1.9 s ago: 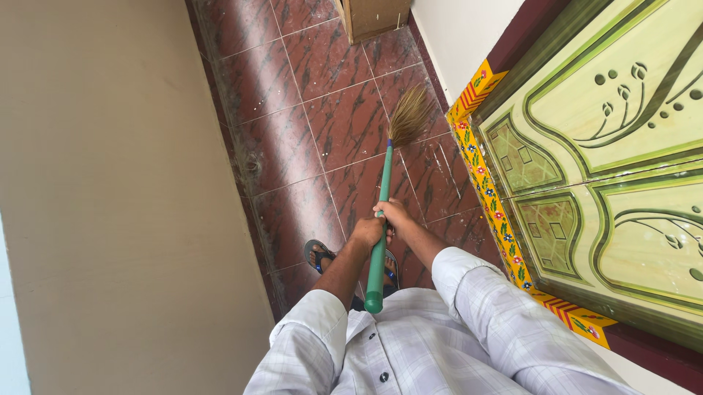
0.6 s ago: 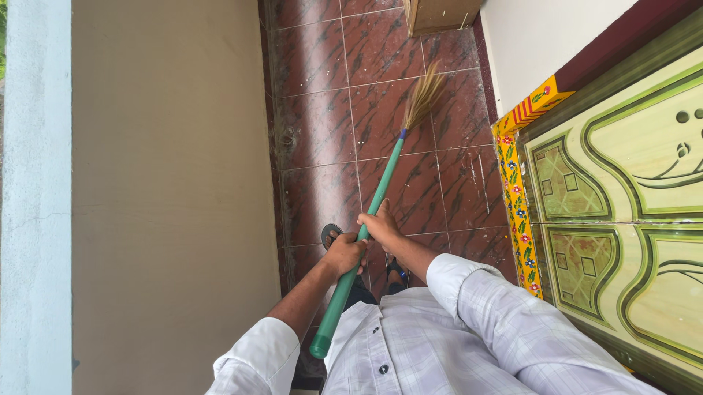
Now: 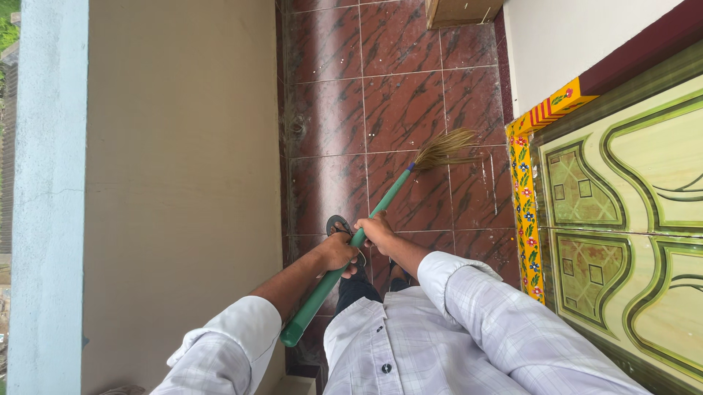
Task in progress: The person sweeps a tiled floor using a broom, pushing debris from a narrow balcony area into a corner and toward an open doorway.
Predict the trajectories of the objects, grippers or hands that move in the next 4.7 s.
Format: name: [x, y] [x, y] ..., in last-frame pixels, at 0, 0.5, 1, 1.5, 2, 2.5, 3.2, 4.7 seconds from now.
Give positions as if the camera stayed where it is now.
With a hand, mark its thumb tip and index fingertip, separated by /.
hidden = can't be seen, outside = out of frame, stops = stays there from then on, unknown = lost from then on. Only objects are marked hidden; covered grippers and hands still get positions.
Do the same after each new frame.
grass broom with green handle: [387, 199] [375, 196] [341, 147] [325, 170] [316, 120] [332, 159] [360, 138] [364, 102]
left hand: [358, 252]/[359, 252] [329, 227]/[322, 212] [297, 166]/[291, 159] [277, 174]/[265, 167] [272, 152]/[262, 145] [286, 184]/[283, 182] [334, 191]/[323, 188] [357, 141]/[360, 145]
right hand: [358, 223]/[373, 216] [334, 201]/[351, 195] [307, 148]/[324, 144] [286, 151]/[292, 161] [278, 128]/[302, 123] [294, 171]/[295, 170] [337, 172]/[365, 157] [354, 128]/[359, 122]

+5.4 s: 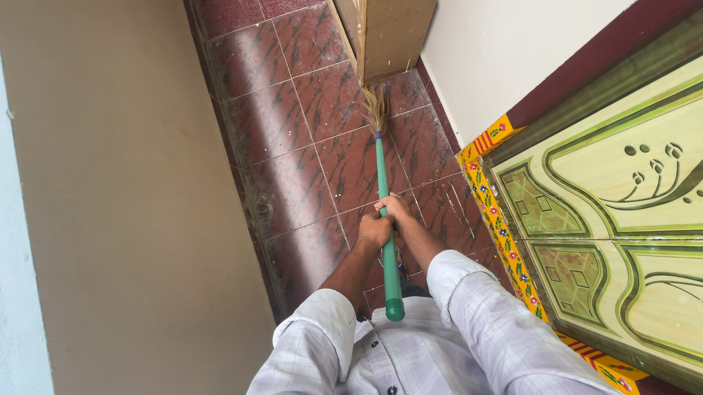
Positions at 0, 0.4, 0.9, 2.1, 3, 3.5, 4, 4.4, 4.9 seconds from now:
grass broom with green handle: [382, 182] [413, 168] [375, 148] [335, 149] [318, 194] [337, 192] [349, 195] [346, 175] [350, 180]
left hand: [391, 220]/[393, 223] [418, 196]/[421, 200] [390, 177]/[393, 180] [351, 166]/[356, 173] [357, 200]/[362, 201] [375, 209]/[382, 211] [382, 194]/[388, 192] [387, 161]/[389, 160] [399, 159]/[405, 154]
right hand: [380, 205]/[381, 202] [404, 185]/[405, 187] [375, 170]/[376, 171] [342, 165]/[341, 167] [340, 208]/[338, 206] [357, 210]/[354, 208] [370, 205]/[366, 203] [370, 179]/[365, 177] [375, 182]/[374, 183]

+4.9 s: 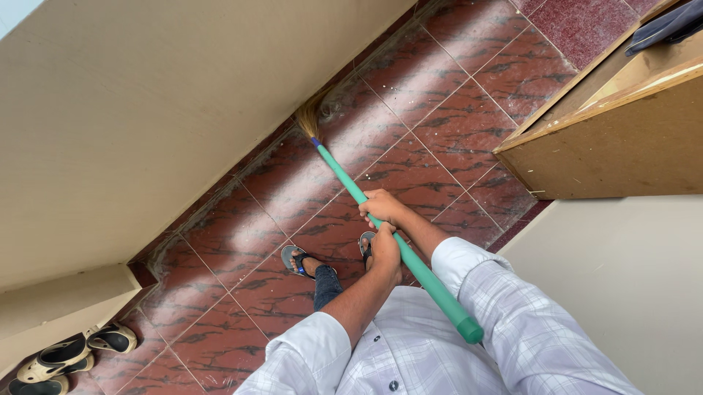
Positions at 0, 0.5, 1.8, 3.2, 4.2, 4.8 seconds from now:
grass broom with green handle: [351, 187] [376, 197] [435, 191] [438, 160] [355, 146] [331, 129]
left hand: [391, 228]/[400, 231] [417, 217]/[428, 229] [507, 186]/[520, 200] [498, 190]/[505, 205] [395, 145]/[411, 174] [346, 152]/[361, 178]
right hand: [363, 211]/[362, 211] [386, 213]/[386, 213] [462, 196]/[455, 192] [458, 183]/[450, 164] [377, 151]/[387, 168] [344, 151]/[347, 151]

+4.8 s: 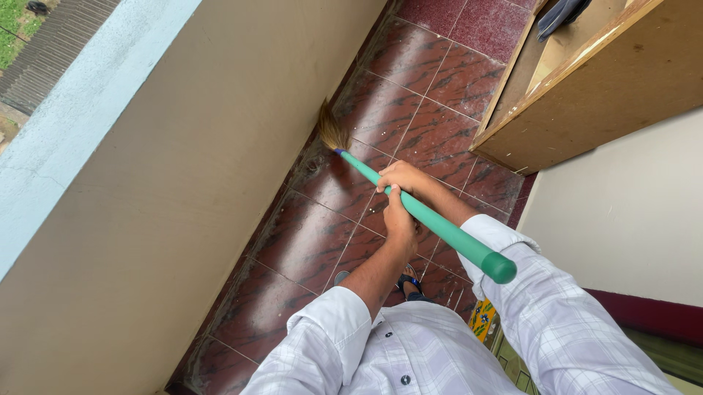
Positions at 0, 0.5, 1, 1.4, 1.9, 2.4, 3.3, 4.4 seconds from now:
grass broom with green handle: [368, 173] [363, 213] [376, 167] [405, 137] [436, 101] [460, 94] [447, 89] [425, 152]
left hand: [393, 187]/[413, 203] [393, 202]/[409, 219] [405, 160]/[424, 178] [433, 130]/[449, 148] [472, 97]/[487, 117] [489, 89]/[504, 108] [486, 88]/[496, 109] [391, 172]/[388, 172]
right hand: [381, 188]/[381, 188] [380, 210]/[386, 218] [389, 169]/[399, 177] [421, 140]/[427, 151] [450, 114]/[450, 122] [469, 104]/[472, 115] [461, 102]/[456, 103] [398, 161]/[398, 167]

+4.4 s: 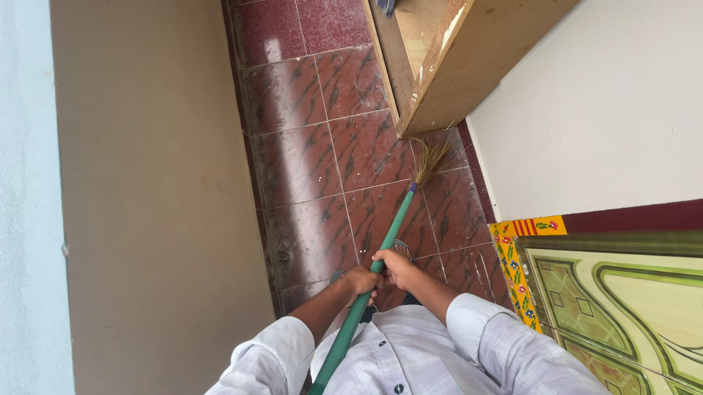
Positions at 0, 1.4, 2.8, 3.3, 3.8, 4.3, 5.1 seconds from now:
grass broom with green handle: [392, 234] [376, 240] [341, 222] [327, 216] [339, 236] [327, 199] [309, 197]
left hand: [382, 284]/[379, 286] [366, 276]/[362, 288] [332, 269]/[326, 274] [322, 263]/[317, 269] [324, 280]/[321, 288] [311, 250]/[308, 254] [284, 249]/[283, 247]
right hand: [375, 256]/[377, 257] [357, 261]/[358, 265] [325, 248]/[329, 252] [315, 242]/[318, 247] [320, 258]/[320, 267] [308, 227]/[318, 227] [283, 231]/[287, 233]

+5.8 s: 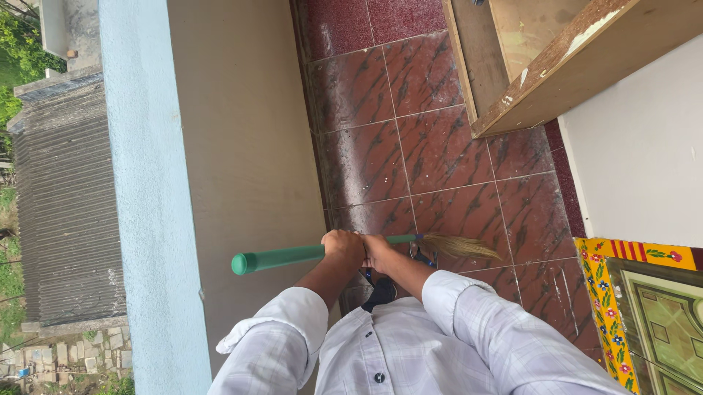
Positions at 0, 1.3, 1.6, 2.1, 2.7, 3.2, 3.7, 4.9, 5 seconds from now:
grass broom with green handle: [387, 240] [338, 184] [362, 188] [350, 168] [379, 211] [370, 180] [408, 176] [415, 142] [421, 129]
left hand: [356, 250]/[351, 245] [309, 228]/[305, 214] [328, 224]/[324, 213] [325, 212]/[320, 197] [355, 239]/[348, 245] [363, 219]/[364, 224] [395, 206]/[397, 214] [427, 169]/[433, 176] [436, 154]/[443, 162]
right hand: [356, 231]/[353, 241] [315, 191]/[315, 202] [335, 195]/[337, 203] [329, 179]/[328, 183] [353, 216]/[364, 216] [356, 196]/[362, 194] [394, 189]/[396, 193] [417, 159]/[417, 158] [424, 144]/[425, 139]

